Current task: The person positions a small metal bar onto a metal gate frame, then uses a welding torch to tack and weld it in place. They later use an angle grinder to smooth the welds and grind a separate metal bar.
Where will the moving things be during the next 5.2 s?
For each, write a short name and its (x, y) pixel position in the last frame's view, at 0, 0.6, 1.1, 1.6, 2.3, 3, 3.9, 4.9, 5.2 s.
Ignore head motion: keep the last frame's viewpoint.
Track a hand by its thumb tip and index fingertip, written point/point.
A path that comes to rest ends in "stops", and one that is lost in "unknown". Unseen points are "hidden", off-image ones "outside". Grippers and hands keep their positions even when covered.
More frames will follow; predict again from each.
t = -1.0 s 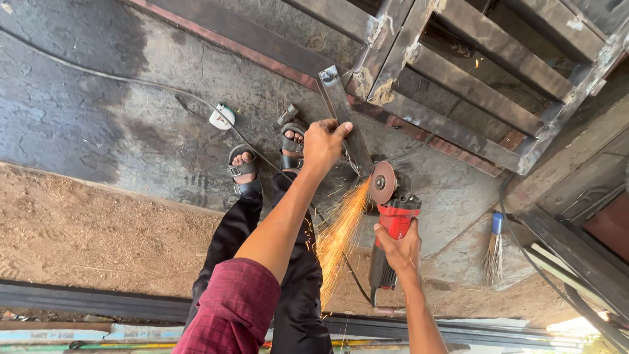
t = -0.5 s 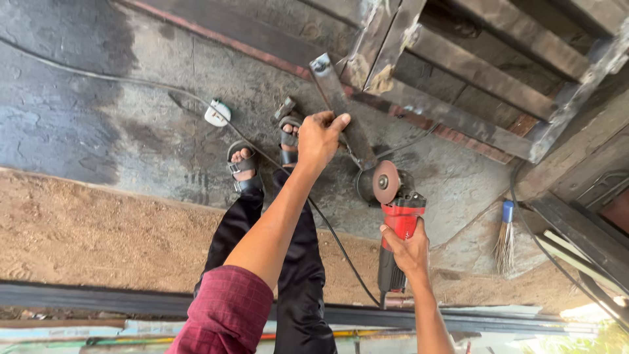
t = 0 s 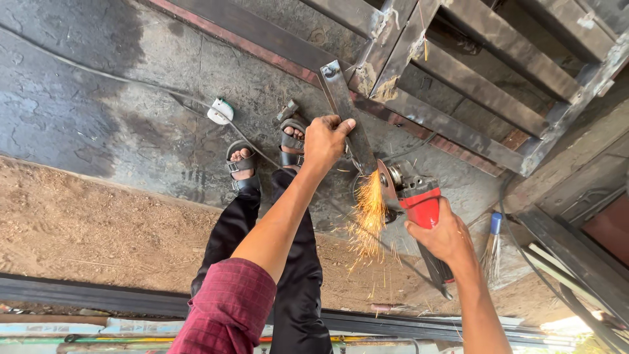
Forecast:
red angle grinder: (423, 212) (381, 227) (378, 232) (418, 218) (380, 232) (391, 227) (398, 230) (365, 233) (367, 230)
flat metal bar with bolt: (347, 117) (347, 118) (347, 119) (349, 120) (349, 119) (347, 119) (346, 121) (319, 126) (322, 126)
left hand: (358, 113)/(349, 124) (358, 114)/(353, 122) (359, 112)/(355, 126) (360, 114)/(354, 123) (359, 114)/(356, 123) (358, 113)/(354, 123) (356, 115)/(350, 122) (322, 128)/(313, 138) (325, 129)/(318, 140)
right hand: (408, 225)/(431, 206) (367, 230)/(375, 221) (363, 233)/(375, 226) (404, 231)/(430, 212) (367, 235)/(377, 227) (374, 230)/(392, 219) (384, 233)/(397, 219) (354, 234)/(370, 224) (357, 230)/(370, 220)

